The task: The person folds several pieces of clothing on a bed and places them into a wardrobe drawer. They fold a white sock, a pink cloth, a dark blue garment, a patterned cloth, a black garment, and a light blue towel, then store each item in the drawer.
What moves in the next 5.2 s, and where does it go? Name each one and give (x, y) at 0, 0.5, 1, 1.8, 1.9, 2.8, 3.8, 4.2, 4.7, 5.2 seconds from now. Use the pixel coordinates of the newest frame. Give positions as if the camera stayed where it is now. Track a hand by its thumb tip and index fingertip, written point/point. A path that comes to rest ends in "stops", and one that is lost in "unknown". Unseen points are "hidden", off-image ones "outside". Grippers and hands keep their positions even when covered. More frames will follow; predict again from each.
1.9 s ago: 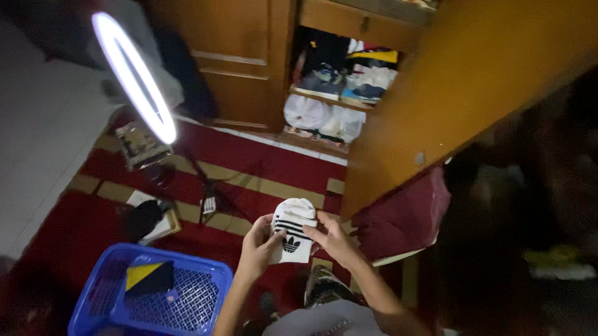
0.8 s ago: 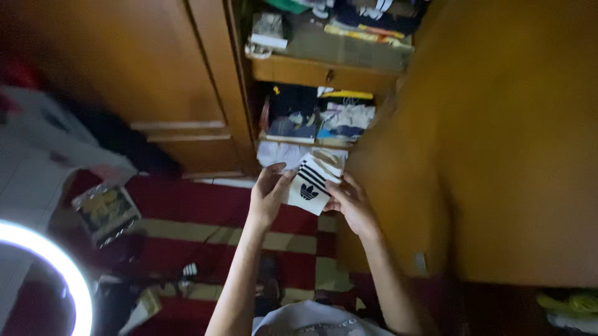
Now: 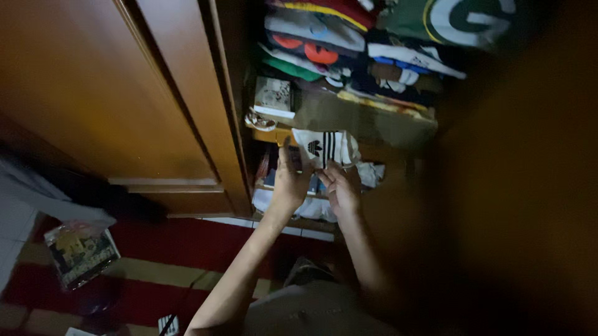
white sock with black stripes: (324, 149) (320, 107) (318, 100) (312, 93) (312, 93) hidden hidden hidden hidden hidden
left hand: (309, 162)/(286, 137) (314, 135)/(312, 109) (305, 136)/(308, 109) (276, 140)/(259, 118) (260, 151)/(237, 129) (135, 322)/(76, 335) outside outside outside unknown
right hand: (334, 167)/(334, 163) (319, 126)/(312, 122) (331, 128)/(324, 131) (310, 120)/(314, 122) (293, 119)/(295, 103) (141, 287)/(127, 254) outside outside outside unknown

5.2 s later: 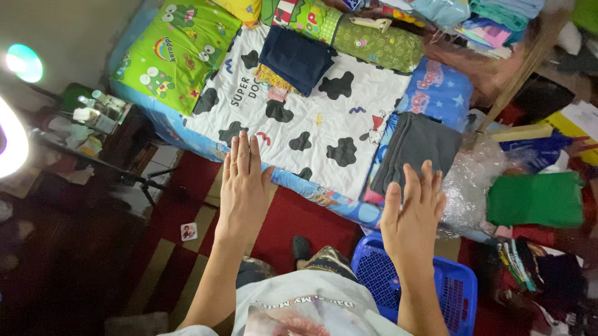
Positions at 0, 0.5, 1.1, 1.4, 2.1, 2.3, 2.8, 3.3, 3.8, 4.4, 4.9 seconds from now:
folded pink cloth: (277, 93) (277, 93) (277, 93) (277, 93) (277, 93) (276, 93) (280, 95) (291, 80) (303, 30) (348, 50) (367, 115)
left hand: (272, 167)/(251, 137) (264, 89)/(248, 61) (248, 28)/(234, 2) (252, 48)/(239, 28) (262, 88)/(254, 76) (260, 88)/(253, 79) (263, 92)/(255, 82) (275, 89)/(268, 72) (287, 52)/(284, 45) (331, 69)/(335, 61) (347, 120)/(360, 116)
right hand: (393, 187)/(408, 166) (373, 99)/(388, 89) (304, 11)/(320, 9) (299, 36)/(304, 29) (288, 108)/(293, 113) (288, 103)/(288, 109) (285, 111)/(288, 115) (297, 103)/(300, 106) (309, 63)/(310, 62) (345, 79)/(347, 82) (351, 137)/(358, 141)

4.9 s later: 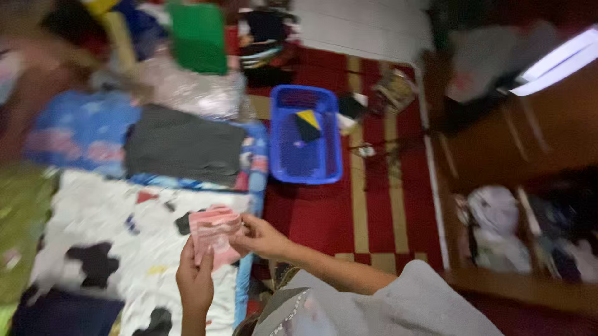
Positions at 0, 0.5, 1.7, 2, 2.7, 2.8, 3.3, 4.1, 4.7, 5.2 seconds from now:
folded pink cloth: (217, 234) (345, 183) (492, 185) (527, 200) outside outside outside outside outside outside
left hand: (210, 249)/(195, 234) (317, 192)/(313, 177) (462, 182)/(466, 181) (498, 195)/(502, 194) (589, 200)/(592, 203) outside outside outside outside outside
right hand: (233, 239)/(231, 228) (340, 195)/(337, 182) (480, 200)/(479, 201) (517, 211)/(515, 211) (595, 222)/(588, 225) outside/(593, 221) outside outside outside outside

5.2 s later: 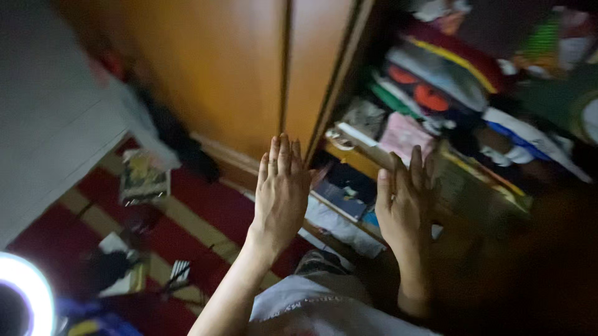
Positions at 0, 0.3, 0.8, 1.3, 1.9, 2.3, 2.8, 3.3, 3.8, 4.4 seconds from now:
left hand: (310, 172)/(292, 140) (253, 211)/(225, 180) (153, 317)/(94, 318) outside outside outside unknown
right hand: (383, 171)/(393, 154) (315, 201)/(321, 175) (166, 300)/(156, 253) outside outside outside unknown

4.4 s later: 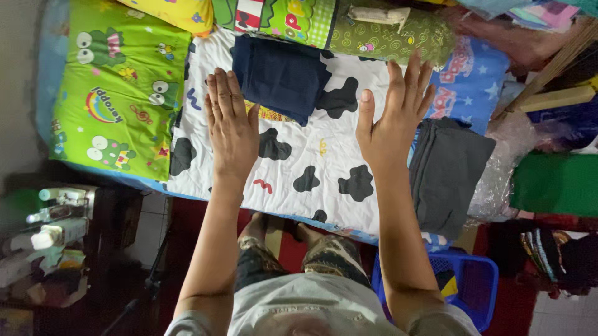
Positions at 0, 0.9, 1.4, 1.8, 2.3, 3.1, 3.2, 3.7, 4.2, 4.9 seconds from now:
folded dark blue garment: (283, 77) (284, 96) (286, 100) (285, 155) (285, 154) (290, 166) (292, 164) (302, 162) (332, 174) (400, 298)
left hand: (257, 104)/(227, 72) (256, 88)/(240, 78) (260, 105)/(256, 103) (259, 168)/(257, 168) (276, 145)/(268, 126) (280, 168)/(276, 171) (280, 167)/(277, 171) (280, 157)/(284, 156) (300, 177)/(303, 165) (387, 272)/(393, 262)
right hand: (366, 91)/(390, 62) (313, 105)/(323, 109) (313, 116)/(316, 116) (313, 163)/(318, 165) (294, 166)/(293, 170) (300, 175)/(302, 173) (303, 176)/(305, 174) (319, 172)/(315, 169) (363, 197)/(358, 185) outside/(427, 335)

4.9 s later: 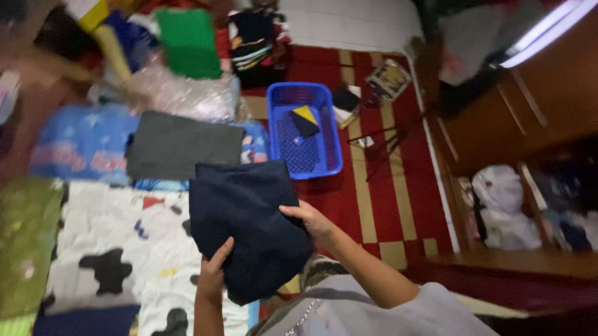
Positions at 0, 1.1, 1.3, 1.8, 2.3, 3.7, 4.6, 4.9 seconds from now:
folded dark blue garment: (249, 227) (468, 183) (490, 184) (517, 199) (563, 196) (575, 176) (576, 186) (571, 191)
left hand: (228, 242)/(227, 229) (463, 166)/(451, 170) (488, 162)/(478, 167) (518, 178)/(504, 184) (565, 178)/(550, 183) (577, 164)/(559, 170) (583, 164)/(570, 157) (577, 165)/(568, 165)
right hand: (281, 208)/(268, 206) (513, 202)/(482, 199) (535, 203)/(504, 198) (549, 224)/(533, 213) (593, 217)/(576, 208) outside/(593, 182) outside outside

